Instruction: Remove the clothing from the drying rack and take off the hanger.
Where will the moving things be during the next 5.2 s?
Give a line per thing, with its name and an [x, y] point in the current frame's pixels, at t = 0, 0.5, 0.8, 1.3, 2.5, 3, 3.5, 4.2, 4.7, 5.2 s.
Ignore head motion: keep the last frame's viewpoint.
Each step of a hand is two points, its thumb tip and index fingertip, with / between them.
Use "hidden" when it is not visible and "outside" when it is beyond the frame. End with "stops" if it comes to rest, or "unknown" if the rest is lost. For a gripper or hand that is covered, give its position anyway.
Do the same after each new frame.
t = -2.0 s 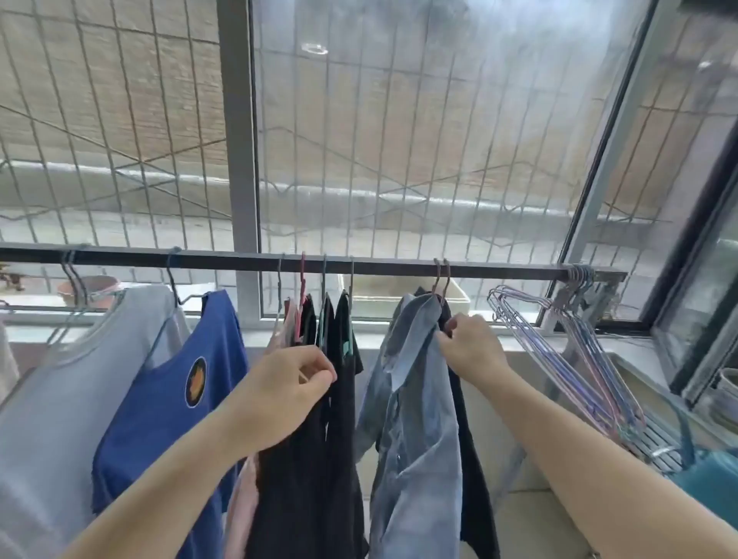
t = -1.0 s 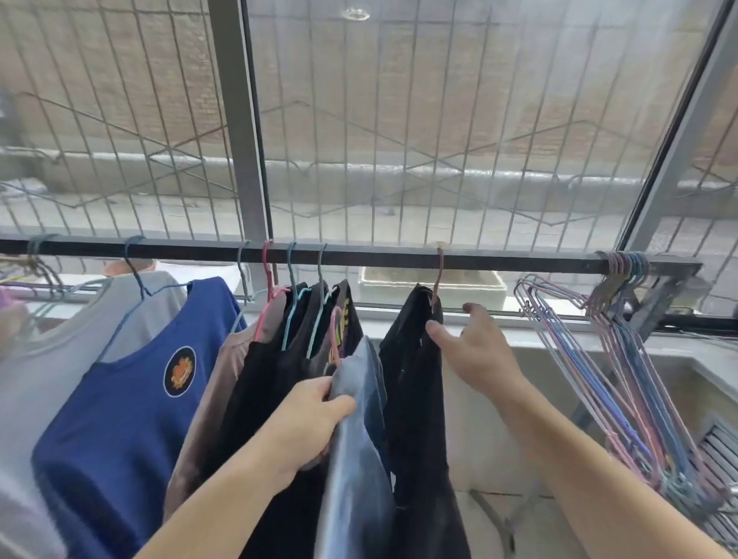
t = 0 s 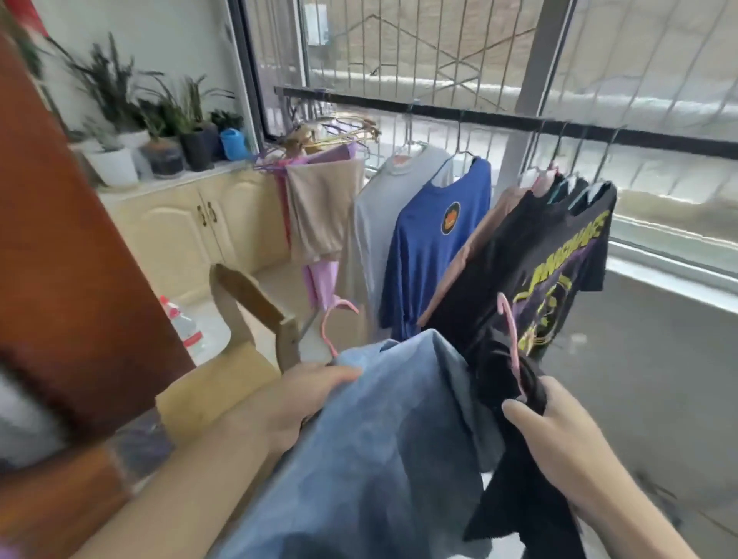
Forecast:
light blue denim shirt: [375, 461] outside outside hidden hidden hidden hidden hidden hidden hidden
black button-up shirt: [525, 473] outside outside hidden hidden hidden hidden hidden hidden hidden
pale pink hanger: [334, 328] outside hidden hidden hidden hidden hidden hidden hidden hidden
pale pink hanger: [511, 346] outside outside hidden hidden hidden hidden hidden hidden hidden
left hand: [364, 383]/[370, 385] outside outside unknown
right hand: [509, 408]/[515, 412] outside outside unknown

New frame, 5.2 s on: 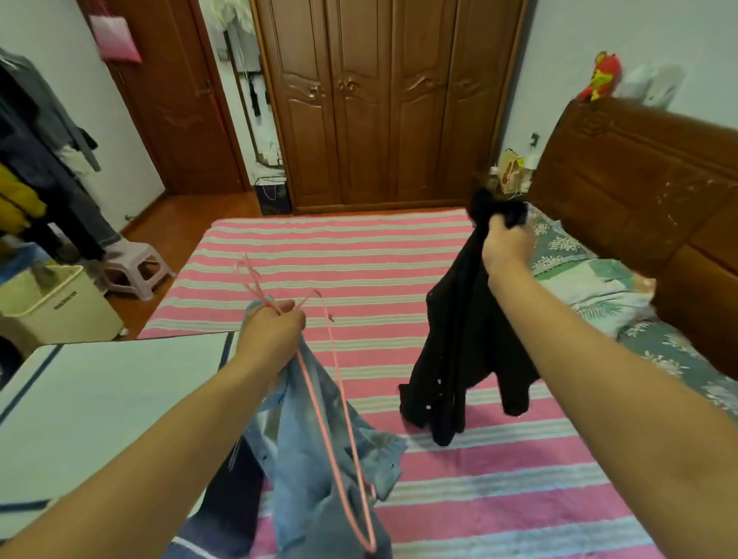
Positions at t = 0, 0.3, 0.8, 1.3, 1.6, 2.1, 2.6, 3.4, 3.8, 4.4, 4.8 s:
light blue denim shirt: [317, 455] [337, 461] [381, 464] [437, 437] [439, 433] [472, 426] [476, 429] [483, 445] [491, 468] [497, 385] [443, 410]
black button-up shirt: [467, 334] [388, 378] stops
pale pink hanger: [254, 282] [286, 295] [366, 313] [409, 336] [430, 339] [488, 351] [488, 358] [459, 377] [434, 383] [267, 255] [313, 316]
pale pink hanger: [329, 398] [354, 393] [383, 330] [453, 305] [458, 277] [556, 292] [546, 293] [526, 313] [520, 327] [622, 197] [545, 292]
left hand: [299, 317]/[299, 304] [326, 326]/[312, 308] [391, 354]/[397, 327] [356, 331]/[363, 308] [372, 316]/[375, 312] [265, 282]/[276, 290] [351, 342]/[352, 309] [386, 288]/[392, 264] [404, 348]/[412, 336] [285, 263]/[289, 269] [303, 299]/[313, 304]
right hand: [496, 214]/[502, 210] [421, 326]/[428, 326] [402, 387]/[393, 354] [463, 340]/[451, 340] [450, 321]/[468, 305] [528, 331]/[528, 334] [517, 330]/[515, 339] [516, 354]/[494, 339] [521, 356]/[507, 350] [597, 184]/[589, 167] [516, 260]/[517, 253]

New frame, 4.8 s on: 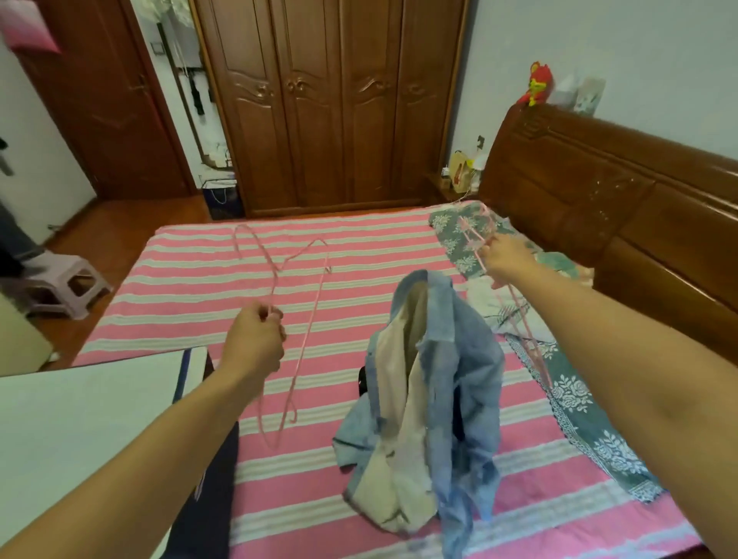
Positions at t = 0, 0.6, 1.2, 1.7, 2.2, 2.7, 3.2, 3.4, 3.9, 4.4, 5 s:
pale pink hanger: [283, 328] [262, 364] outside hidden hidden hidden hidden hidden hidden hidden hidden
pale pink hanger: [507, 288] [472, 427] outside hidden hidden hidden hidden hidden hidden hidden hidden
left hand: [271, 311]/[282, 315] [263, 350]/[274, 360] outside unknown
right hand: [480, 259]/[480, 252] [489, 400]/[500, 417] outside unknown

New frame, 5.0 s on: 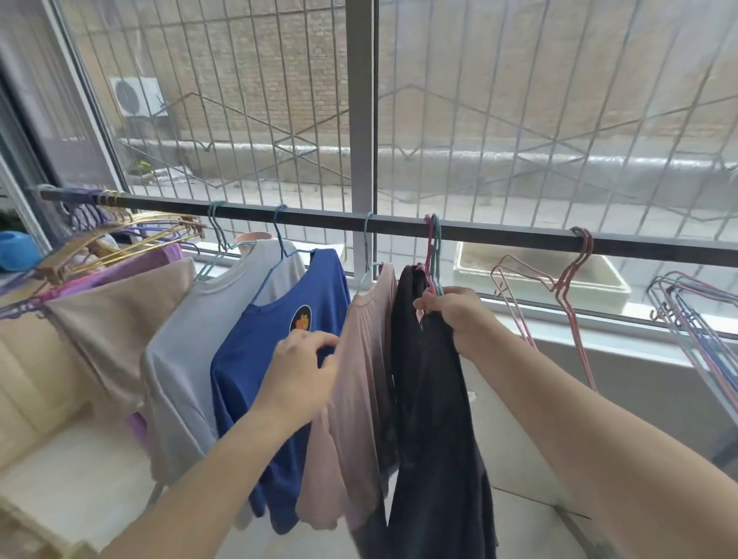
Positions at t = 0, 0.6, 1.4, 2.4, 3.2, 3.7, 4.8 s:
black T-shirt with gray lettering: [432, 426] [461, 489] outside hidden hidden hidden hidden
bright pink hanger: [428, 271] [468, 316] hidden hidden hidden hidden hidden
blue hanger: [435, 271] [479, 319] hidden hidden hidden hidden hidden
pale teal hanger: [439, 273] [488, 321] hidden hidden hidden hidden hidden
left hand: [332, 351]/[339, 333] [345, 409]/[353, 381] unknown
right hand: [414, 299]/[416, 305] [476, 367]/[469, 397] unknown

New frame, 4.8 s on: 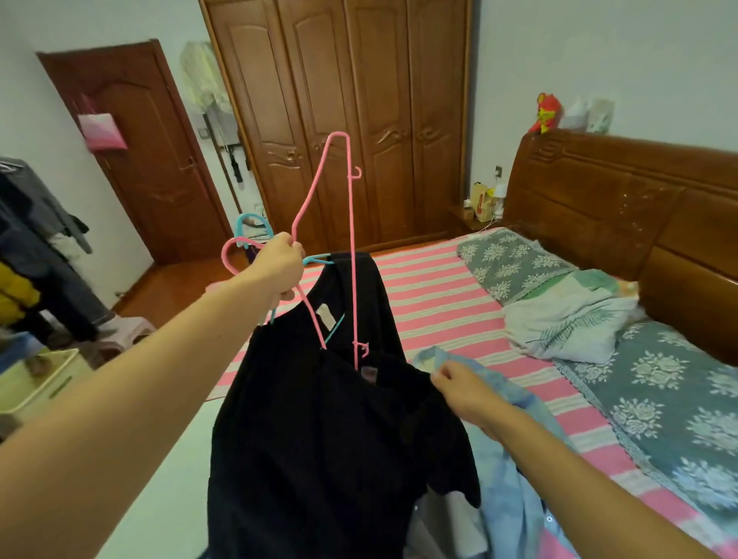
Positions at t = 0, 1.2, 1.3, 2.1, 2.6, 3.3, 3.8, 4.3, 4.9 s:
black T-shirt with gray lettering: [329, 461] [396, 510] stops
black T-shirt with small chest logo: [363, 305] [329, 443] [339, 442] [320, 433] [386, 422] [395, 406] [400, 397] [388, 403] [422, 405]
black T-shirt with yellow print: hidden hidden hidden hidden hidden [513, 420] [516, 406] [503, 436] [486, 474]
bright pink hanger: [326, 259] [368, 349] [384, 354] [362, 380] [352, 346] [350, 330] [384, 324] [381, 337] [427, 338]
blue hanger: [306, 294] [354, 331] [364, 338] [376, 338] [336, 307] [341, 290] [360, 297] [372, 300] [412, 300]
pale teal hanger: hidden hidden hidden hidden [345, 287] [386, 285] [400, 271] [426, 265] [538, 263]
left hand: [294, 245]/[303, 252] [365, 304]/[383, 286] [376, 325]/[400, 302] [358, 340]/[378, 335] [327, 281]/[320, 262] [326, 277]/[350, 254] [337, 274]/[352, 260] [345, 278]/[366, 241] [390, 277]/[411, 266]
right hand: [434, 376]/[440, 385] [415, 309]/[408, 285] [448, 314]/[431, 304] [423, 320]/[419, 293] [406, 298]/[391, 308] [474, 321]/[471, 322] [528, 332]/[527, 328] [500, 230]/[491, 240] [624, 201]/[612, 206]

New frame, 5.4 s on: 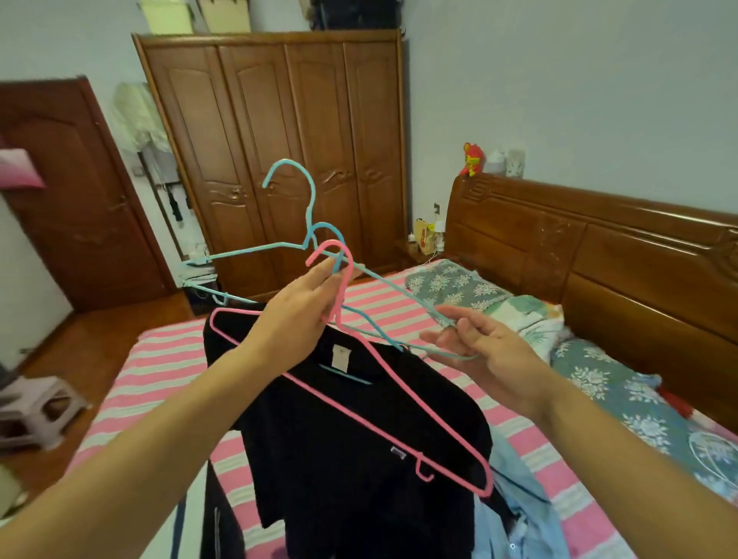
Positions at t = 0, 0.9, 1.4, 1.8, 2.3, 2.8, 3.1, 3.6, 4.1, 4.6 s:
black T-shirt with small chest logo: [357, 444] [325, 439] [381, 421] [387, 470] [400, 409] [445, 504] [419, 385] [361, 456] [361, 456] hidden
bright pink hanger: [357, 386] [311, 337] [315, 308] [267, 273] [288, 332] [267, 265] [260, 333] [211, 373] outside hidden
blue hanger: [352, 332] [305, 314] [314, 274] [265, 256] [286, 298] [261, 265] [255, 334] [203, 375] outside hidden
pale teal hanger: [323, 277] [345, 305] [315, 291] [271, 272] [298, 308] [272, 278] [260, 345] [206, 383] outside hidden
left hand: [326, 307]/[352, 264] [279, 296]/[302, 276] [251, 309]/[265, 303] [234, 282]/[241, 276] [254, 322]/[255, 322] [224, 278]/[238, 286] [218, 323]/[219, 319] [180, 351]/[183, 343] [372, 526]/[356, 539] unknown
right hand: [457, 321]/[436, 312] [443, 366]/[441, 359] [514, 328]/[505, 324] [431, 387]/[431, 394] [459, 326]/[439, 329] [448, 378]/[450, 393] [447, 255]/[431, 256] [404, 350]/[398, 351] outside/[501, 525] unknown

